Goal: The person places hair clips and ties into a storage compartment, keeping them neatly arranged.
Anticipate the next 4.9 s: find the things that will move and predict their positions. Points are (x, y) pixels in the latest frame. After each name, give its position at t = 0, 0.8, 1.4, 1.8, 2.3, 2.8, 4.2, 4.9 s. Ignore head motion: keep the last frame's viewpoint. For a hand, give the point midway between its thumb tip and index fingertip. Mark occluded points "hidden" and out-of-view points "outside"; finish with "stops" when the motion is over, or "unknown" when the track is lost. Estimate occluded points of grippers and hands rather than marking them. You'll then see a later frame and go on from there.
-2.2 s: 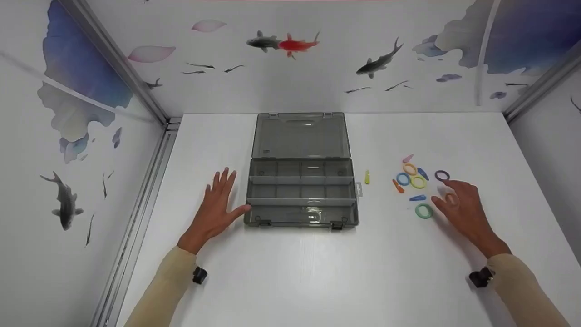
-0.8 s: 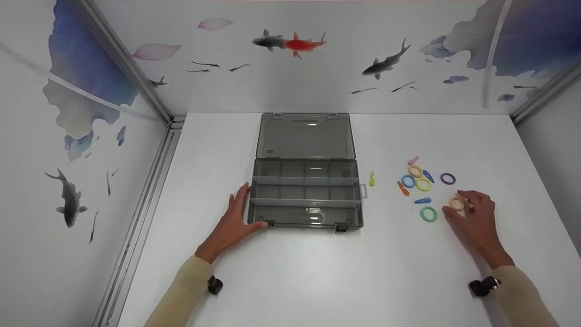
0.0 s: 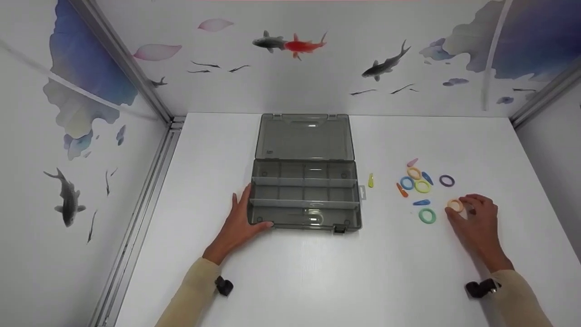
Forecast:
pale peach hair tie: (456, 205) (453, 202) (439, 191) (423, 184) (399, 179) (378, 174) (329, 169) (305, 165)
right hand: (454, 205) (453, 202) (440, 191) (424, 186) (399, 181) (380, 176) (330, 171) (308, 168)

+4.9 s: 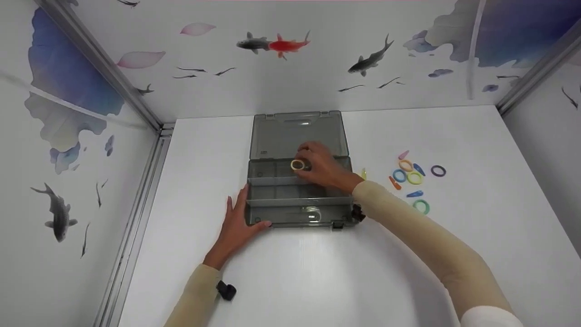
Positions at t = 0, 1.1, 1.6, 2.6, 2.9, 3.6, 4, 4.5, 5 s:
pale peach hair tie: (297, 164) (265, 167) (262, 168) (263, 177) stops
right hand: (300, 167) (269, 169) (266, 170) (283, 167) (299, 165) (331, 166) (357, 162) (385, 164) (400, 173)

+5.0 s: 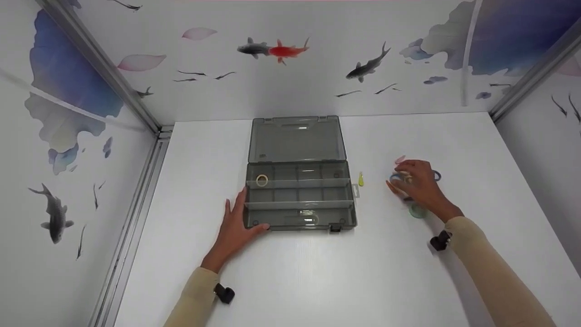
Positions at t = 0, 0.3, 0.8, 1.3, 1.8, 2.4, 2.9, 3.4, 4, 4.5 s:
blue hair tie: (397, 179) (397, 179) (396, 180) (395, 179) (391, 174) (376, 172) (354, 171) (336, 168) (323, 166) (309, 167)
right hand: (396, 177) (400, 179) (399, 180) (399, 180) (394, 176) (379, 174) (358, 173) (340, 172) (326, 169) (313, 170)

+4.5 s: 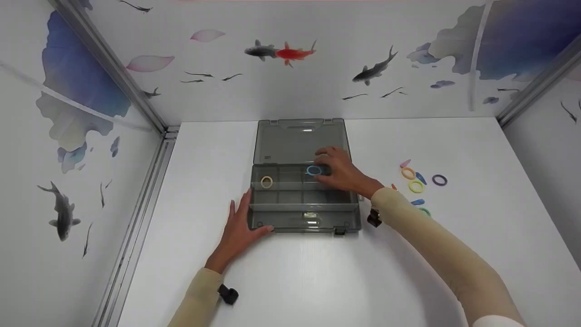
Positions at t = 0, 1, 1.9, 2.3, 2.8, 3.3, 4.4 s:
blue hair tie: (314, 170) (292, 171) (280, 173) (282, 179) stops
right hand: (318, 172) (297, 174) (285, 175) (285, 175) (297, 173) (320, 176) (375, 171)

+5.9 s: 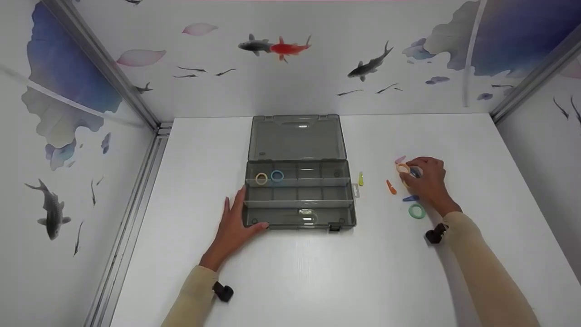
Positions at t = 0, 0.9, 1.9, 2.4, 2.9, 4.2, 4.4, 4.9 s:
light orange hair tie: (403, 169) (394, 169) (359, 171) (339, 171) (319, 170) (298, 171) stops
right hand: (407, 171) (400, 170) (361, 172) (343, 175) (323, 174) (303, 173) stops

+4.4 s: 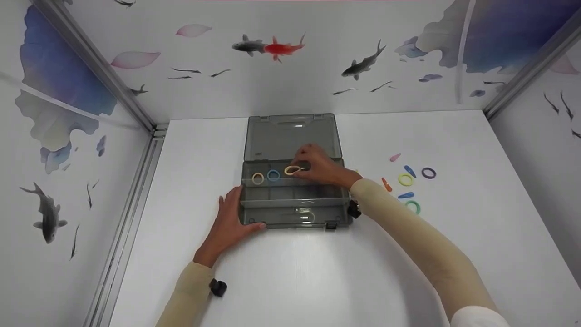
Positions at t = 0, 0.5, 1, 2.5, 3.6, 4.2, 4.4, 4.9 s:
right hand: (297, 172) (294, 172) (296, 170) (402, 170) (435, 170) (432, 175) stops

